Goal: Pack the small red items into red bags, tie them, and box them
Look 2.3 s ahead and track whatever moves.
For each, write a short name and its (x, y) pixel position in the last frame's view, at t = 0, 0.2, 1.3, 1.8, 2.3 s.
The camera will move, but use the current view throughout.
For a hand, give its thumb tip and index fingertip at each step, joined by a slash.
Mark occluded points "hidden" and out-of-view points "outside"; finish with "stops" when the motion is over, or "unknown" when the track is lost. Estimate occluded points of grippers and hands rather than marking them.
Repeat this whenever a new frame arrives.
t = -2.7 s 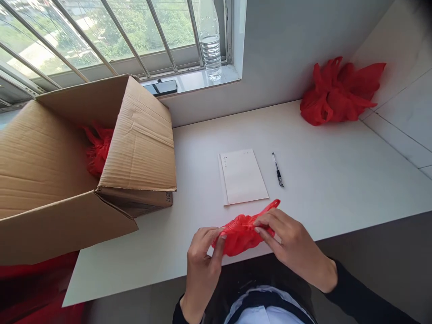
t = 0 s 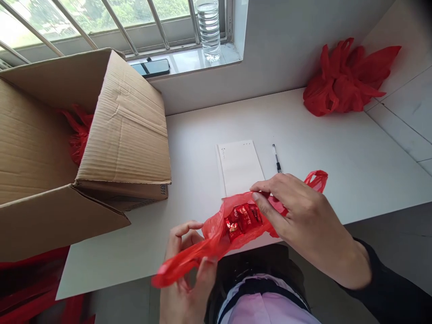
left hand: (211, 243)/(200, 233) (224, 237)/(206, 230) (194, 240)/(196, 227) (201, 242)/(196, 225) (204, 238)/(199, 222)
right hand: (261, 195)/(256, 197) (252, 201)/(246, 202) unknown

